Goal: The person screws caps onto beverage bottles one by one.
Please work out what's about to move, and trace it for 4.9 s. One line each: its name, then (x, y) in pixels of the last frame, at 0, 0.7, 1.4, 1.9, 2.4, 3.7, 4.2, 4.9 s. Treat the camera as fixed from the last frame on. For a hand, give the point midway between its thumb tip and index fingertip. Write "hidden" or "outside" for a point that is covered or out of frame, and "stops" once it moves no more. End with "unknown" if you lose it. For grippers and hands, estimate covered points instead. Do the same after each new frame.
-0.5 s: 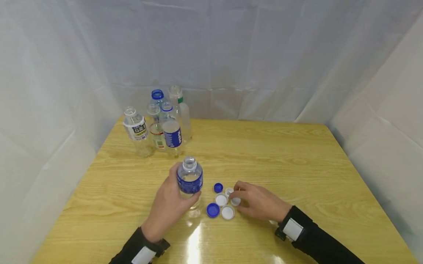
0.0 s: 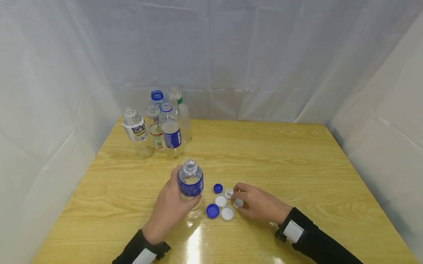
white cap with blue logo: (239, 202) (233, 195) (213, 162) (204, 164) (209, 167) (216, 173) (219, 175) (224, 175)
left hand: (188, 180) (188, 181) (190, 179) (190, 180) (191, 181) (193, 183) (194, 184) (197, 186)
right hand: (228, 202) (221, 195) (206, 165) (200, 168) (199, 168) (204, 173) (209, 176) (213, 177)

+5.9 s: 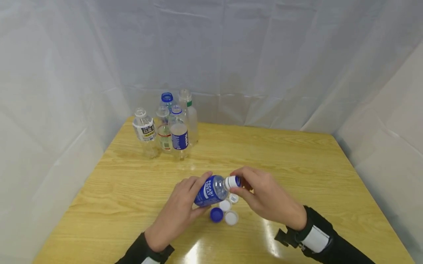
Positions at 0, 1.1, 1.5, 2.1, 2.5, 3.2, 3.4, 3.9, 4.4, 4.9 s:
clear Pocari Sweat bottle with blue label: (208, 193) (211, 196) (213, 194) (216, 190) (225, 182) (281, 149) (288, 145) (300, 141) (303, 143) (304, 143)
white cap with blue logo: (235, 182) (239, 186) (243, 184) (245, 178) (251, 166) (298, 128) (305, 124) (315, 120) (317, 122) (319, 122)
left hand: (206, 189) (209, 193) (211, 190) (213, 186) (211, 182) (203, 185) (202, 186) stops
right hand: (224, 183) (227, 186) (230, 184) (230, 177) (237, 166) (283, 127) (290, 123) (300, 120) (303, 121) (305, 121)

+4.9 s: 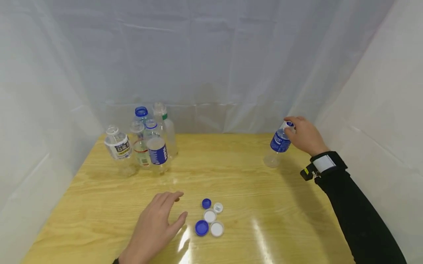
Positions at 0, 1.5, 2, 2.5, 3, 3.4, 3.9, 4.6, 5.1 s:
left hand: (180, 201) (179, 202) (179, 202) (178, 201) (177, 199) (169, 188) (154, 162) (149, 144) (151, 145)
right hand: (277, 124) (233, 158) (220, 184) (213, 200) (212, 205) (210, 206) stops

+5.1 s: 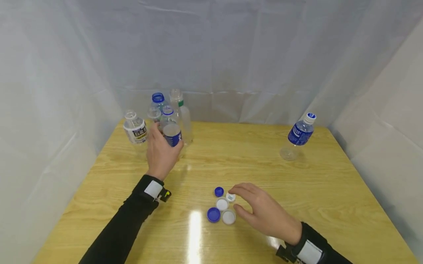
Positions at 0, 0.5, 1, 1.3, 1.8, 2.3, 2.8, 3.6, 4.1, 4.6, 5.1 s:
frosted bottle with blue-white label and blue neck ring: (172, 134) (171, 135) (171, 138) (172, 139) (173, 145) (176, 156) (181, 168) (183, 182) (185, 185) stops
left hand: (167, 131) (166, 132) (167, 135) (169, 136) (169, 142) (172, 154) (177, 165) (178, 179) (181, 183) (178, 185) (178, 186)
right hand: (225, 197) (226, 198) (225, 198) (224, 198) (224, 197) (223, 197) (220, 196) (218, 190) (212, 185) (208, 191) (207, 188)

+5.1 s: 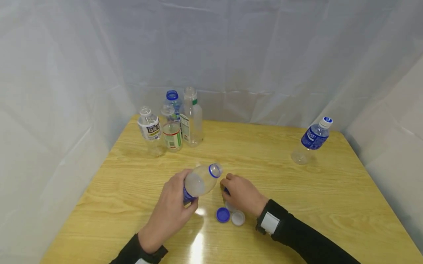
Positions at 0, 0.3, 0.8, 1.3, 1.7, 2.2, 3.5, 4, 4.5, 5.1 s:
frosted bottle with blue-white label and blue neck ring: (195, 185) (195, 185) (198, 186) (200, 187) (202, 188) (203, 190) (207, 193) stops
small blue cap: (227, 191) (228, 189) (231, 182) (241, 169) (237, 171) (234, 174) (240, 183) (241, 184) stops
left hand: (189, 184) (190, 184) (192, 185) (194, 185) (195, 186) (198, 187) (200, 191) stops
right hand: (217, 188) (219, 188) (219, 180) (230, 169) (231, 175) (221, 174) (230, 185) (234, 176) (230, 187) (231, 184)

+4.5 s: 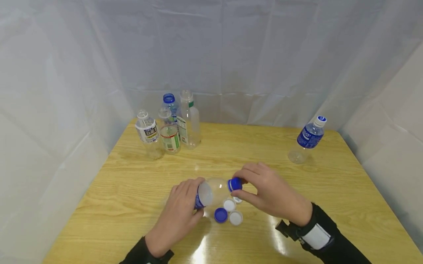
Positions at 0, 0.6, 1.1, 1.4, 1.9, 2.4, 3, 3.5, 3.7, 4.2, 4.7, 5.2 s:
frosted bottle with blue-white label and blue neck ring: (206, 194) (206, 194) (209, 195) (211, 196) (209, 195) (210, 196) (210, 195) (209, 197) (209, 197) (209, 195) (209, 193) (222, 186)
small blue cap: (236, 184) (238, 184) (241, 188) (243, 187) (239, 187) (240, 189) (240, 186) (239, 191) (239, 190) (238, 183) (238, 180) (253, 168)
left hand: (199, 193) (200, 193) (202, 194) (203, 194) (202, 193) (203, 194) (202, 192) (203, 195) (203, 195) (202, 192) (202, 190) (208, 189)
right hand: (226, 186) (227, 183) (232, 191) (237, 192) (228, 187) (231, 190) (232, 188) (229, 190) (228, 189) (228, 183) (228, 180) (242, 165)

